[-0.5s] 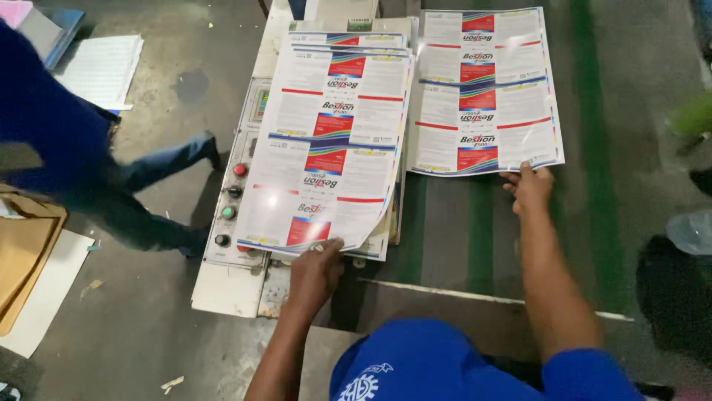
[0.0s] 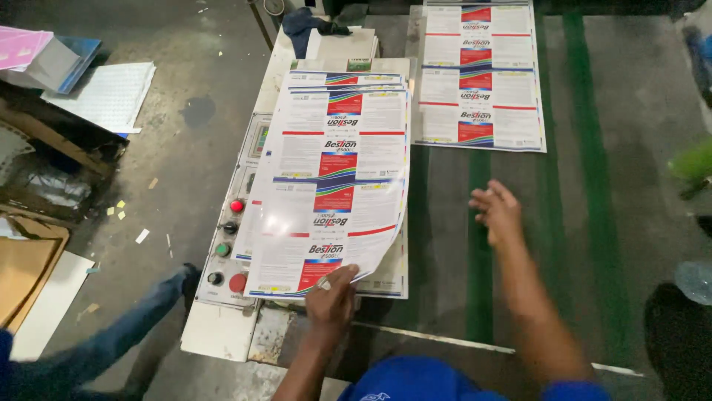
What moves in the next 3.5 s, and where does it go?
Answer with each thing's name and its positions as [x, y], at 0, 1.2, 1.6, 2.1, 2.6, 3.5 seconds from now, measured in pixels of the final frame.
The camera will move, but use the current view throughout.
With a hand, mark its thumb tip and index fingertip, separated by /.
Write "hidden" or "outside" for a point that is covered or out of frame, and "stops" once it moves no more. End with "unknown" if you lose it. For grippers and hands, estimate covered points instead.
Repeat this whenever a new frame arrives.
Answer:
printed Bestion label sheet: [336, 183] [473, 158] [476, 107] [471, 100] [471, 100] hidden
printed Bestion label sheet: hidden [316, 173] [319, 181] [402, 180] [478, 211] [481, 116]
printed Bestion label sheet: hidden hidden hidden [300, 157] [326, 166] [340, 186]
left hand: [349, 283]/[354, 268] [326, 280]/[328, 257] [318, 276]/[321, 263] [420, 300]/[417, 271] [331, 270]/[333, 244] [362, 295]/[373, 277]
right hand: [486, 192]/[491, 183] [534, 229]/[537, 219] [531, 178]/[523, 178] [466, 269]/[464, 261] [526, 310]/[524, 304] [454, 268]/[453, 249]

